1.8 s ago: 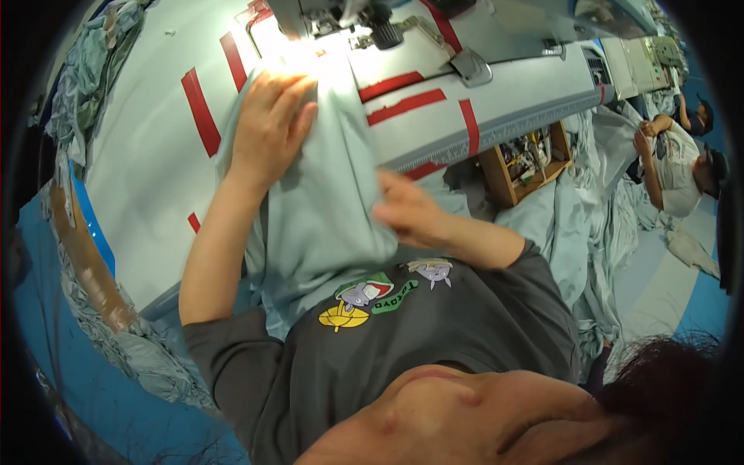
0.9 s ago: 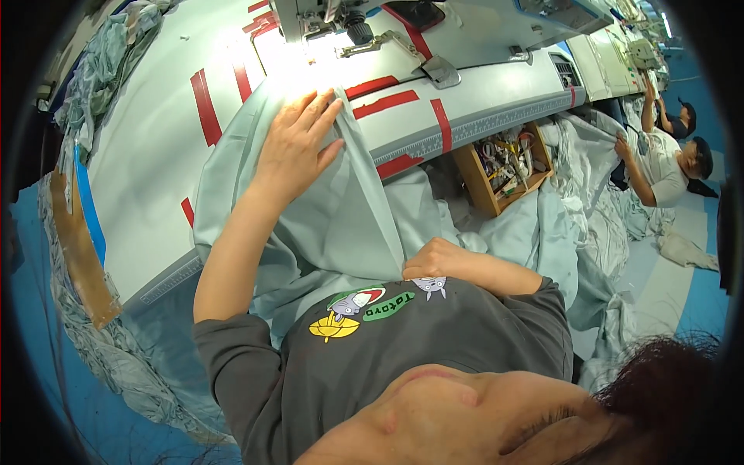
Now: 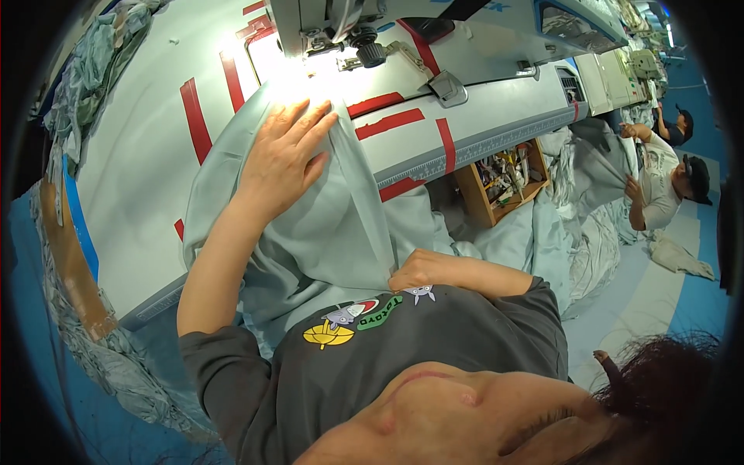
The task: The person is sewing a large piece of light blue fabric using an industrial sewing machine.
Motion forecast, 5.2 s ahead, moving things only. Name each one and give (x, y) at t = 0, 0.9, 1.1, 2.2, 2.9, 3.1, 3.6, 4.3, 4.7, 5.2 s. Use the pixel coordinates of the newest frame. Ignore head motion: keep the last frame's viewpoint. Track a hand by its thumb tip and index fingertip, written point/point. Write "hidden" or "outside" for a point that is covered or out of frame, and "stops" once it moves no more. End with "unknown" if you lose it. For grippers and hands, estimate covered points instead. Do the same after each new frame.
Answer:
large light blue fabric sheet: (325, 215) (330, 212) (332, 212) (336, 207) (335, 210) (337, 203) (353, 197) (314, 208) (298, 220) (302, 205)
metal swing-arm hemming guide: (448, 88) (399, 116) (367, 115) (367, 115) (367, 115) (367, 115) (373, 97) (325, 85) stops
left hand: (319, 152)/(332, 113) (313, 153)/(328, 139) (314, 150)/(331, 138) (315, 163)/(337, 118) (322, 166)/(338, 116) (327, 167)/(340, 115) (362, 133)/(368, 105) (304, 189)/(301, 170) (401, 281)/(389, 284) (258, 166)/(218, 122)
right hand: (403, 295)/(408, 287) (419, 156)/(403, 121) (398, 162)/(368, 141) (379, 167)/(362, 141) (376, 190)/(385, 177) (374, 173)/(382, 166) (414, 152)/(424, 146) (386, 280)/(404, 270) (399, 224)/(387, 214) (386, 236)/(381, 235)

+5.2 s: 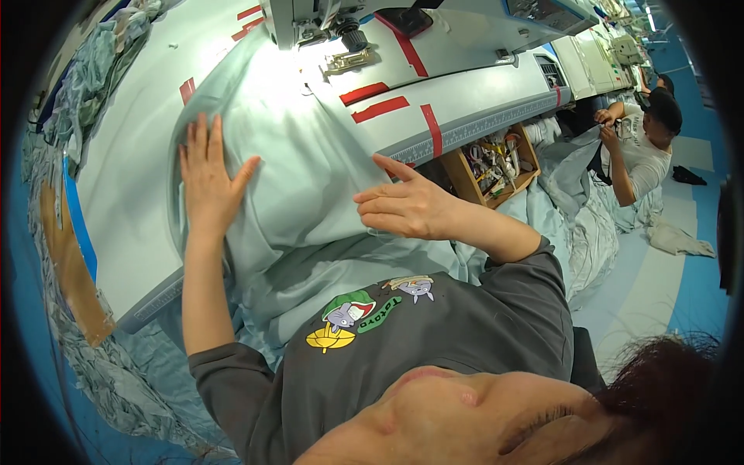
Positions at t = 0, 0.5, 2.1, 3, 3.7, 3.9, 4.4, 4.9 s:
large light blue fabric sheet: (296, 192) (268, 162) (303, 215) (258, 206) (286, 208) (278, 202) (283, 200) (294, 196)
left hand: (254, 159)/(216, 118) (210, 95)/(187, 66) (299, 186)/(302, 191) (345, 196)/(329, 174) (393, 251)/(387, 256) (386, 250)/(376, 247) (392, 261)/(375, 267) (239, 164)/(214, 130)
right hand: (379, 219)/(374, 218) (369, 205)/(366, 205) (380, 291)/(399, 282) (392, 297)/(412, 287) (390, 225)/(400, 213) (375, 242)/(389, 235) (403, 263)/(400, 247) (381, 253)/(374, 252)

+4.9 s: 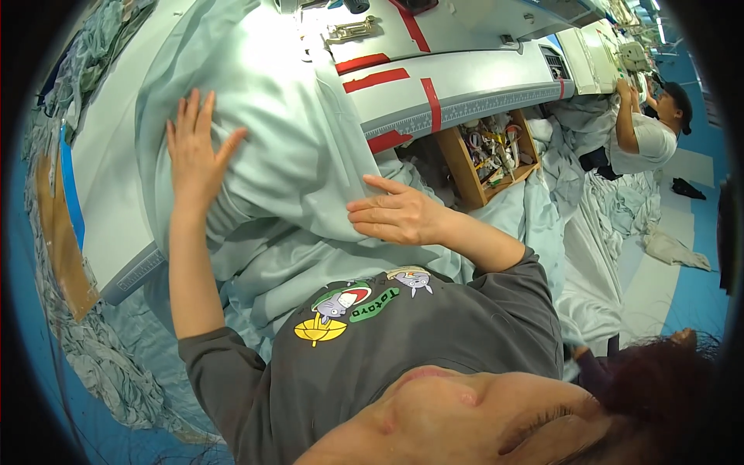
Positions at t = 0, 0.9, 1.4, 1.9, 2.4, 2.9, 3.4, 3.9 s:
large light blue fabric sheet: (285, 163) (301, 173) (301, 173) (301, 173) (301, 173) (301, 173) (321, 188) (299, 191)
black thread snips: hidden hidden hidden hidden (357, 121) (476, 77) (523, 59) (523, 59)
left hand: (233, 129)/(210, 93) (300, 89)/(313, 79) (281, 95)/(291, 86) (280, 117)/(282, 113) (297, 147)/(295, 142) (263, 297)/(265, 286) (310, 189)/(302, 142) (258, 164)/(225, 128)
right hand: (373, 227)/(364, 225) (532, 68)/(537, 57) (468, 156)/(467, 151) (484, 151)/(484, 150) (365, 135)/(377, 113) (466, 81)/(474, 78) (390, 238)/(395, 223) (414, 291)/(420, 285)

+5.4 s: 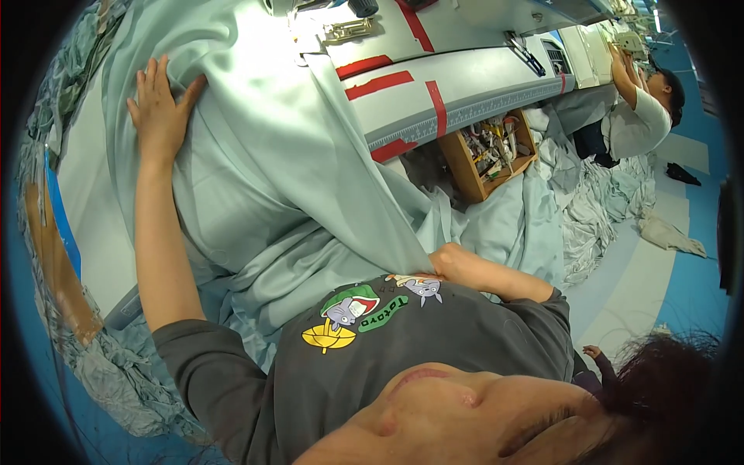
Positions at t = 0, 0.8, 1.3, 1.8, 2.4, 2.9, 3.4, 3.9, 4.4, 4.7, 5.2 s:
large light blue fabric sheet: (273, 169) (269, 180) (253, 176) (251, 173) (251, 167) (250, 179) (258, 170) (245, 151) (223, 163) (263, 166) (260, 190)
left hand: (201, 80)/(162, 55) (159, 219)/(144, 220) (123, 135)/(113, 140) (193, 194)/(143, 176) (163, 107)/(127, 91) (395, 245)/(377, 243) (221, 191)/(165, 160) (164, 105)/(126, 90) (145, 60)/(114, 54) (214, 193)/(189, 138) (105, 191)/(90, 180)
right hand: (418, 281)/(430, 272) (434, 285)/(432, 275) (425, 282)/(428, 269) (432, 276)/(440, 267) (422, 277)/(425, 270) (410, 289)/(414, 271) (392, 227)/(387, 224) (388, 210)/(388, 206) (384, 189)/(369, 171) (412, 265)/(402, 254) (422, 294)/(417, 272)

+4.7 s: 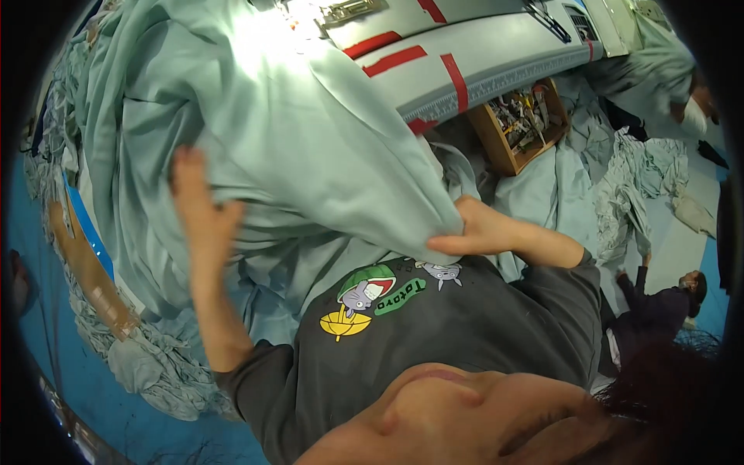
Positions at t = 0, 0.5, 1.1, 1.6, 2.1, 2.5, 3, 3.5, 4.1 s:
large light blue fabric sheet: (279, 157) (282, 186) (276, 185) (264, 144) (247, 138) (258, 162) (260, 149) (248, 135) (245, 150)
left hand: (234, 188)/(200, 140) (128, 198)/(112, 190) (204, 136)/(171, 125) (180, 76)/(153, 72) (172, 38)/(143, 38) (202, 185)/(149, 170) (198, 145)/(150, 127) (177, 97)/(141, 87) (191, 203)/(149, 196)
right hand: (437, 248)/(428, 236) (449, 276)/(444, 253) (473, 261)/(475, 265) (465, 237)/(468, 235) (449, 226)/(451, 215) (454, 245)/(464, 237) (459, 245)/(472, 238) (456, 223)/(459, 213) (461, 260)/(469, 248)

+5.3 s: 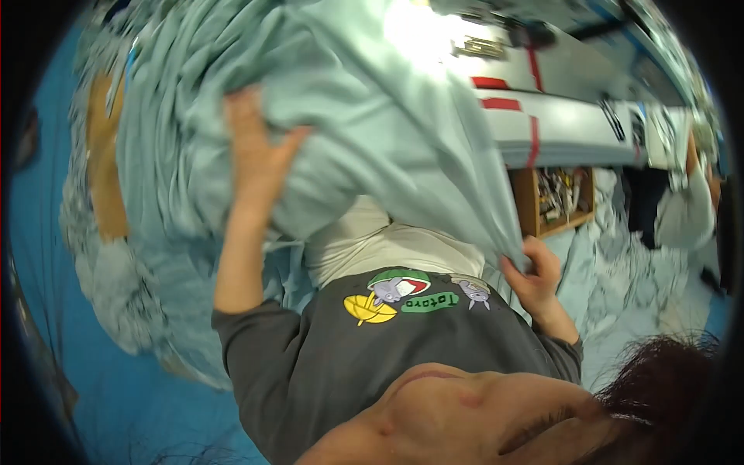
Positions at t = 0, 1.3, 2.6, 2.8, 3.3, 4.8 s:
large light blue fabric sheet: (320, 128) (324, 78) (282, 40) (250, 73) (546, 236) (317, 291)
second light blue fabric sheet: hidden hidden hidden (238, 283) (238, 283) (238, 268)
left hand: (320, 130)/(276, 81) (268, 37)/(251, 24) (260, 45)/(211, 6) (203, 154)/(168, 154) (367, 252)/(381, 226) (250, 230)/(244, 231)
right hand: (500, 258)/(509, 246) (472, 159)/(476, 145) (473, 82)/(475, 75) (421, 138)/(431, 84) (485, 279)/(481, 244) (357, 144)/(342, 148)

